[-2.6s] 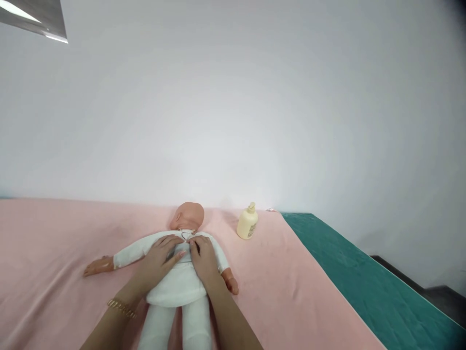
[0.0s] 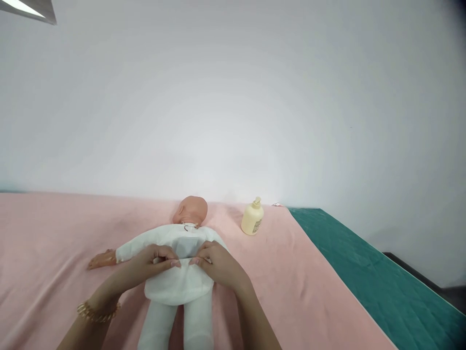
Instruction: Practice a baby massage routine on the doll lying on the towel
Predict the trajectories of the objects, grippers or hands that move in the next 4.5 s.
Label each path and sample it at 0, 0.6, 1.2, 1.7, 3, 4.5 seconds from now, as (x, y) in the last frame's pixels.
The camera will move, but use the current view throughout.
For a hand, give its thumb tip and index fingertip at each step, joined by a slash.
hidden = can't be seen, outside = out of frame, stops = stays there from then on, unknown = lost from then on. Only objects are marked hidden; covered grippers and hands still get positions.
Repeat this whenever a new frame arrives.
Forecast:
left hand: (180, 258)/(176, 270) (178, 242)/(177, 256) (183, 242)/(186, 242) (182, 243)/(187, 235) (181, 244)/(184, 231) (172, 268)/(179, 278)
right hand: (194, 260)/(186, 270) (197, 247)/(191, 252) (187, 245)/(186, 240) (187, 246)/(189, 236) (186, 246)/(188, 230) (192, 271)/(182, 281)

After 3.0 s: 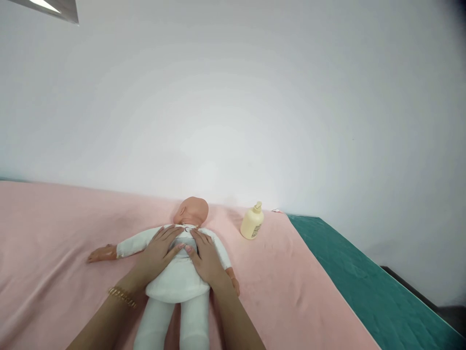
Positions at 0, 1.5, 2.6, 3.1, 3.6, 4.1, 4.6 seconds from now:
left hand: (180, 243)/(184, 231) (171, 267)/(178, 277) (174, 243)/(178, 241) (182, 247)/(184, 241) (183, 244)/(185, 238) (180, 241)/(185, 234) (178, 240)/(186, 233)
right hand: (186, 246)/(188, 230) (190, 271)/(180, 281) (199, 239)/(192, 242) (193, 243)/(187, 244) (189, 244)/(187, 238) (187, 246)/(186, 234) (186, 246)/(187, 231)

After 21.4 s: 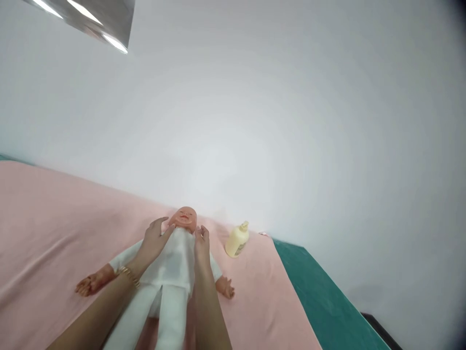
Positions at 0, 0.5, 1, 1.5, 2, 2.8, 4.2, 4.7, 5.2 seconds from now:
baby doll in white outfit: (172, 269) (177, 259) (176, 262) stops
left hand: (172, 224)/(169, 219) (183, 203)/(189, 214) (188, 209)/(182, 210) (183, 210)/(182, 209) (185, 207)/(184, 210) stops

